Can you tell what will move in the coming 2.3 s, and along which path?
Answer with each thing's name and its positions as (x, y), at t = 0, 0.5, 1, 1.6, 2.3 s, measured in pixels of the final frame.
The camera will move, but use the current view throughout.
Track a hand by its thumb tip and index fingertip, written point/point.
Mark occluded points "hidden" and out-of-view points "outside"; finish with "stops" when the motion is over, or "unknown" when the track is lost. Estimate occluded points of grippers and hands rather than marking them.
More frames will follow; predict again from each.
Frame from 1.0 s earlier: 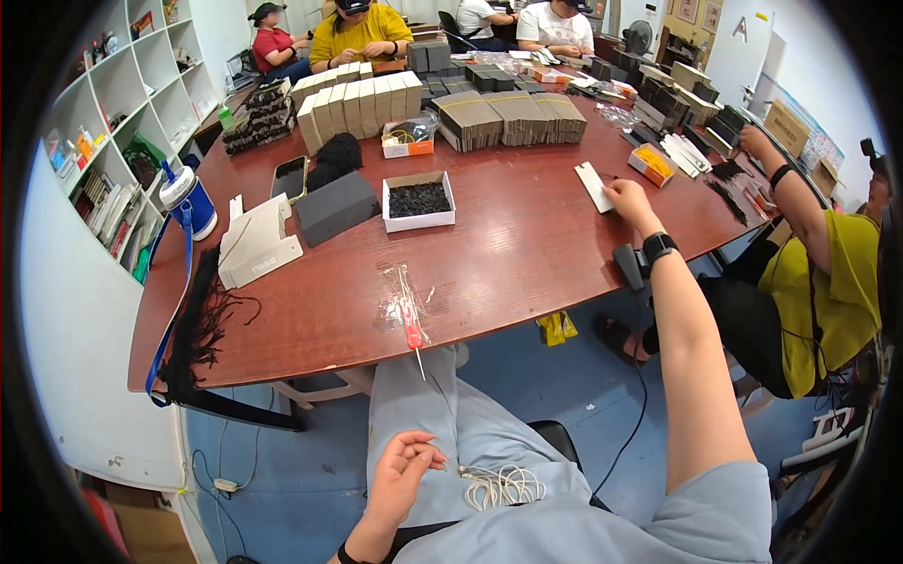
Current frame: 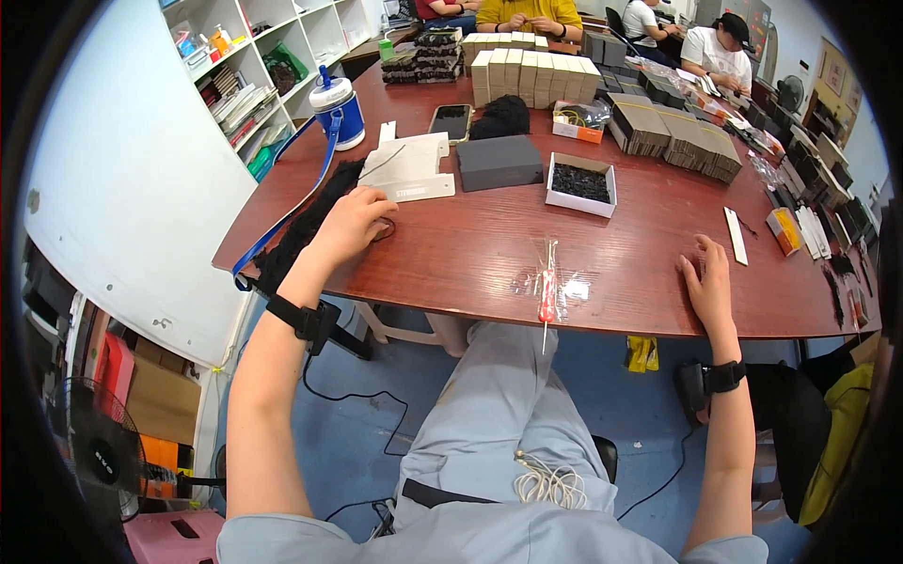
thin black string: (384, 228) (417, 206) (490, 210) (526, 192) (533, 202)
left hand: (384, 226)/(391, 209) (424, 208)/(421, 207) (523, 203)/(523, 196) (547, 162)/(549, 160) (561, 181)/(558, 184)
right hand: (688, 261)/(700, 236) (685, 264)/(696, 241) (657, 243)/(661, 228) (575, 183)/(579, 180) (585, 167)/(583, 165)

